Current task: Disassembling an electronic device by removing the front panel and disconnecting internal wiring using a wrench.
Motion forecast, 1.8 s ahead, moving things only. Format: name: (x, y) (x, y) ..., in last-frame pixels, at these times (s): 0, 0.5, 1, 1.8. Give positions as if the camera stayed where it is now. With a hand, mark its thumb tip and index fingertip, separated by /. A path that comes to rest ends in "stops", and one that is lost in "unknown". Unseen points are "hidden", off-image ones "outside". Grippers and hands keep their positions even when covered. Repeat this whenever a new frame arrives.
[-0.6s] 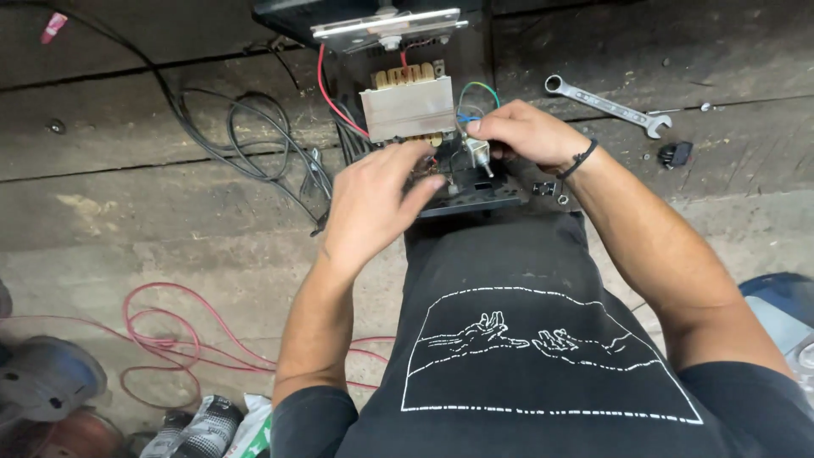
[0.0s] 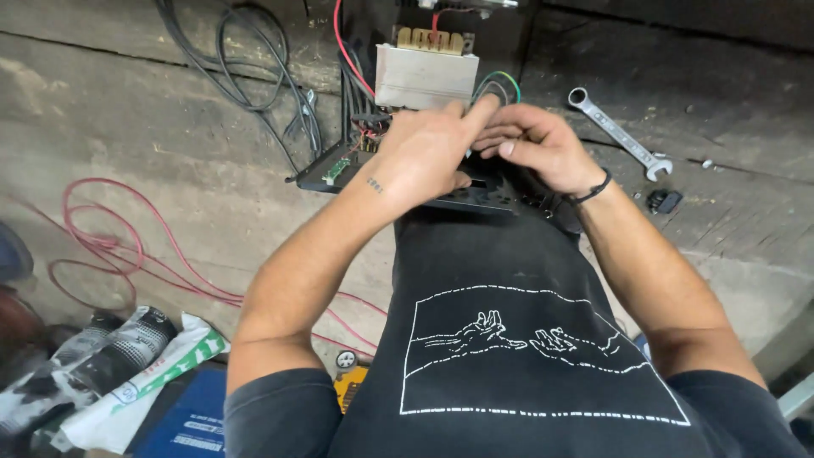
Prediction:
metal toggle switch with wires: (467, 138) (448, 127) (451, 119) (458, 140)
left hand: (462, 186)/(487, 110) (434, 155)/(468, 107) (453, 134)/(463, 96) (429, 145)/(427, 101)
right hand: (499, 147)/(482, 117) (524, 150)/(518, 140) (477, 157)/(477, 129) (535, 168)/(535, 161)

